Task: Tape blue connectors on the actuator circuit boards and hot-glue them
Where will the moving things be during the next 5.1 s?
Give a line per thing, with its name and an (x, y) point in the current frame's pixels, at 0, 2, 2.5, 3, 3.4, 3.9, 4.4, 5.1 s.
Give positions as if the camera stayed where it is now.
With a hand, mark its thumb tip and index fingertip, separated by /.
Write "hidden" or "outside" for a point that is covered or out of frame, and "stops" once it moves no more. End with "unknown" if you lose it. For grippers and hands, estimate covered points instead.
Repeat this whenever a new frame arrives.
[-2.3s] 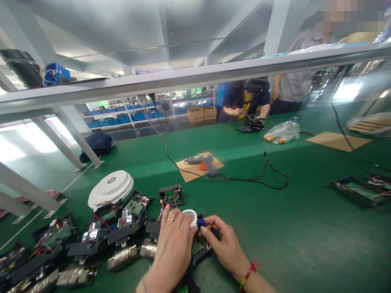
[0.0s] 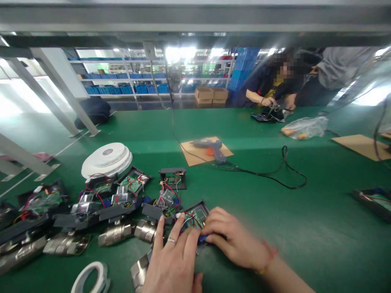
black valve actuator with circuit board: (177, 244) (179, 256) (237, 258) (254, 255) stops
black valve actuator with circuit board: (162, 205) (162, 205) (162, 205) (162, 205) (168, 205) (164, 249) (161, 255) (157, 254)
right hand: (204, 237)/(199, 240) (197, 250)/(198, 207) (253, 240)/(228, 196) (266, 222)/(255, 188) (206, 233)/(200, 212) (188, 195)/(187, 180) (198, 229)/(190, 218) (179, 277)/(174, 285)

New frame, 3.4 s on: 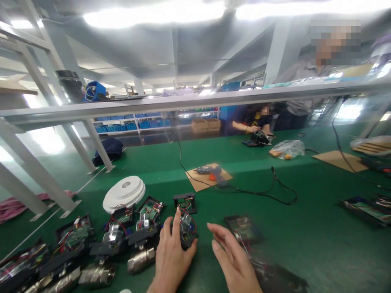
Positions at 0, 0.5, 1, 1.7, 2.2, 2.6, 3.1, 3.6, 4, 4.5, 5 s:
small white tape roll: (125, 291) (125, 291) (125, 291) outside outside outside outside (185, 248) (189, 245) (194, 245) (163, 242)
black valve actuator with circuit board: (183, 228) (184, 272) (183, 277) (178, 277) (176, 276) (174, 279) (176, 279) (177, 280) (181, 278) (175, 281) (183, 271)
left hand: (189, 238)/(178, 213) (179, 291)/(171, 248) outside/(177, 251) outside outside outside outside (191, 256)/(192, 250) (192, 253)/(193, 243) (194, 254)/(199, 245) (165, 258)/(165, 243)
right hand: (217, 242)/(211, 228) (199, 216)/(196, 204) (211, 248)/(204, 240) outside (198, 276)/(195, 273) (198, 262)/(195, 260) (201, 258)/(197, 254) (205, 254)/(199, 251) (206, 254)/(200, 250) (209, 252)/(203, 248) (210, 241)/(205, 243)

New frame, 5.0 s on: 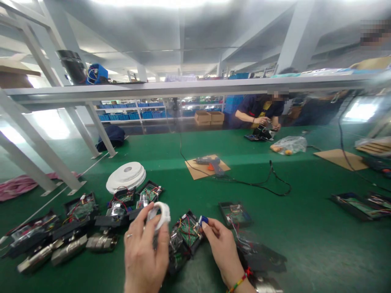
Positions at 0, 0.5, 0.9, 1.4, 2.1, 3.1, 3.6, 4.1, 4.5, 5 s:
small white tape roll: (159, 216) (136, 244) (119, 265) stops
black valve actuator with circuit board: (177, 243) (170, 247) (172, 244) (171, 246) (170, 245) (177, 242) (188, 247) (214, 232) (217, 239) (217, 239)
left hand: (161, 229)/(162, 218) (152, 262)/(152, 244) (193, 246)/(196, 244) (192, 256)/(195, 252) (194, 252)/(194, 247) (185, 262)/(183, 236) unknown
right hand: (202, 220)/(199, 222) (198, 223)/(192, 219) (201, 227)/(192, 228) (198, 241)/(194, 244) (195, 246)/(191, 246) (198, 249)/(193, 238) (209, 233)/(204, 233) (219, 208)/(212, 213) (174, 212)/(171, 209) unknown

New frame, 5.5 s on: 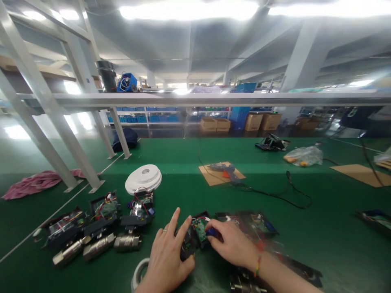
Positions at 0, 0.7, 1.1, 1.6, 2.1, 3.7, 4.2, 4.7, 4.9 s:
small white tape roll: (142, 274) (144, 273) (143, 277) (175, 236) (192, 221) hidden (129, 266) stops
black valve actuator with circuit board: (189, 238) (184, 242) (182, 243) (188, 242) (189, 240) (184, 242) stops
left hand: (184, 250)/(192, 218) (157, 281)/(149, 272) (141, 291)/(147, 284) (180, 248)/(181, 245) (195, 225)/(199, 223) unknown
right hand: (211, 238)/(207, 237) (206, 252)/(202, 247) (203, 233)/(201, 235) (206, 226)/(203, 225) (208, 225)/(205, 225) (208, 228)/(203, 227) (210, 238)/(205, 240) (209, 238)/(205, 245) (209, 239)/(206, 247)

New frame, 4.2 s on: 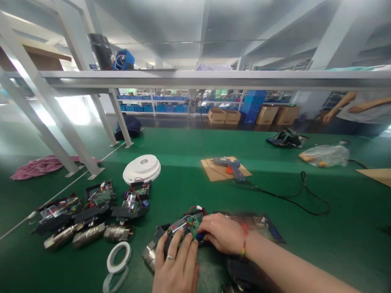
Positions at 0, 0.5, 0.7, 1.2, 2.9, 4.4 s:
black valve actuator with circuit board: (174, 239) (175, 236) (175, 236) (176, 237) (186, 246) (184, 237)
left hand: (202, 259)/(199, 243) (196, 244)/(197, 237) (195, 244)/(198, 241) (198, 249)/(200, 242) (171, 230)/(170, 230) (174, 238)/(182, 231)
right hand: (205, 238)/(200, 239) (204, 238)/(199, 244) (204, 239)/(200, 247) (205, 244)/(200, 241) (210, 209)/(192, 208) (197, 240)/(187, 241)

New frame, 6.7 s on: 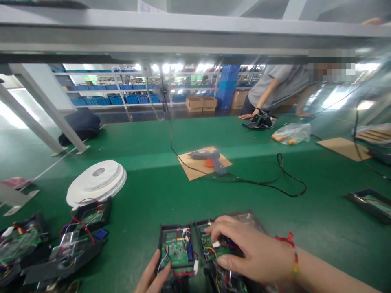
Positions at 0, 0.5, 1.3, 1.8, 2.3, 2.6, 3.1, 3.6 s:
black valve actuator with circuit board: (223, 273) (223, 268) (222, 245) stops
black valve actuator with circuit board: (70, 256) (70, 256) (65, 257) (81, 275) outside outside outside outside
right hand: (219, 262)/(212, 247) (214, 267)/(207, 248) (66, 287)/(71, 261) outside (114, 255)/(106, 255) (130, 269)/(125, 270) (135, 280)/(132, 286) outside

